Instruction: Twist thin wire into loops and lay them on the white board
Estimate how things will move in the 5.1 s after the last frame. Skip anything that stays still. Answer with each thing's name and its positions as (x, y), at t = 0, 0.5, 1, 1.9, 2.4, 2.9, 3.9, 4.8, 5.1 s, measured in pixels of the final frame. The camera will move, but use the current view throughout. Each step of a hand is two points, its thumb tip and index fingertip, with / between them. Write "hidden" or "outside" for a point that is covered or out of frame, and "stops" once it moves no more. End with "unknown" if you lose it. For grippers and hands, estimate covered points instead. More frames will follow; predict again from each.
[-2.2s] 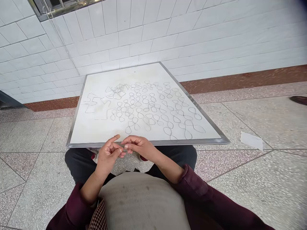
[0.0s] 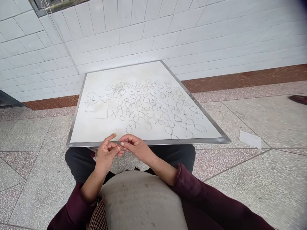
right hand: (120, 142)/(119, 141) (120, 146)/(119, 146) (120, 146)/(119, 148) (120, 149)/(118, 148) (122, 146)/(120, 148) (120, 144)/(120, 146) (120, 144)/(118, 144) (122, 142)/(123, 144) (122, 143)/(124, 145)

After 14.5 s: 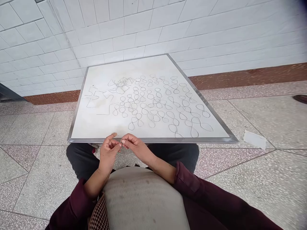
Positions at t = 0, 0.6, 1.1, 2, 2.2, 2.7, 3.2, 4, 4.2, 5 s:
left hand: (122, 143)/(117, 134) (121, 142)/(115, 134) (121, 142)/(115, 133) (119, 141)/(113, 133) (119, 141)/(115, 133) (123, 144)/(118, 133) (124, 145)/(119, 135) (123, 146)/(120, 136) (124, 147)/(119, 136) (126, 150)/(124, 137)

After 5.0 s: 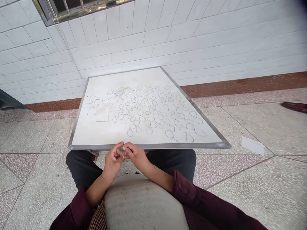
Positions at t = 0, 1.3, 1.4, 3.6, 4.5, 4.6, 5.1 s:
thin wire twisted into loops: (122, 150) (120, 140) (120, 137) hidden hidden hidden hidden
thin bent wire strand: (108, 120) (108, 120) (108, 120) (108, 120) (108, 120) (108, 120) (105, 113)
left hand: (125, 156)/(123, 143) (119, 136)/(114, 131) (121, 132)/(115, 126) (93, 138)/(93, 133) stops
right hand: (124, 148)/(122, 150) (121, 141)/(121, 142) (121, 137)/(122, 138) (111, 120)/(109, 123) unknown

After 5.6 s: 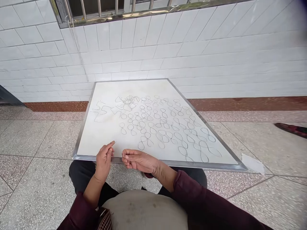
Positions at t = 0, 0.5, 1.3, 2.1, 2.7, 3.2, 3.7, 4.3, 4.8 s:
thin bent wire strand: (122, 157) (134, 159) (131, 169) (135, 165) (137, 154) (143, 149) (145, 151) (139, 157) (139, 156)
left hand: (111, 148)/(114, 141) (120, 160)/(126, 151) (133, 169)/(130, 152) (132, 173)/(127, 152) (132, 154)/(130, 142) (140, 153)/(131, 135) (140, 151)/(126, 133) (136, 153)/(127, 138) (135, 159)/(136, 148)
right hand: (125, 156)/(125, 157) (135, 158)/(134, 157) (135, 169)/(132, 172) (140, 161)/(139, 167) (143, 149)/(141, 154) (145, 142)/(144, 147) (146, 146)/(138, 143) (138, 159)/(133, 162) (140, 157)/(139, 161)

